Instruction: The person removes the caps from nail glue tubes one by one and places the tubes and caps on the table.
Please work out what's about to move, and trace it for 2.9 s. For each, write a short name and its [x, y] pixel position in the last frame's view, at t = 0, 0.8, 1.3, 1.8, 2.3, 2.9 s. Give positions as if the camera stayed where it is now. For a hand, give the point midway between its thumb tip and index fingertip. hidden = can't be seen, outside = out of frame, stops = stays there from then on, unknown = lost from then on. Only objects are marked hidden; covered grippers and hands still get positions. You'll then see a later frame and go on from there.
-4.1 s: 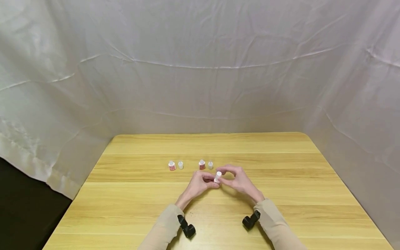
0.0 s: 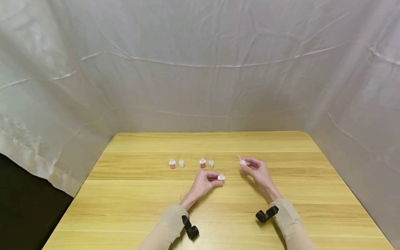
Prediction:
small white nail glue bottle: [221, 178] [229, 174] [232, 169] [234, 165] stops
left hand: [224, 180] [232, 175] [236, 170] [238, 166] [238, 165] [235, 163]

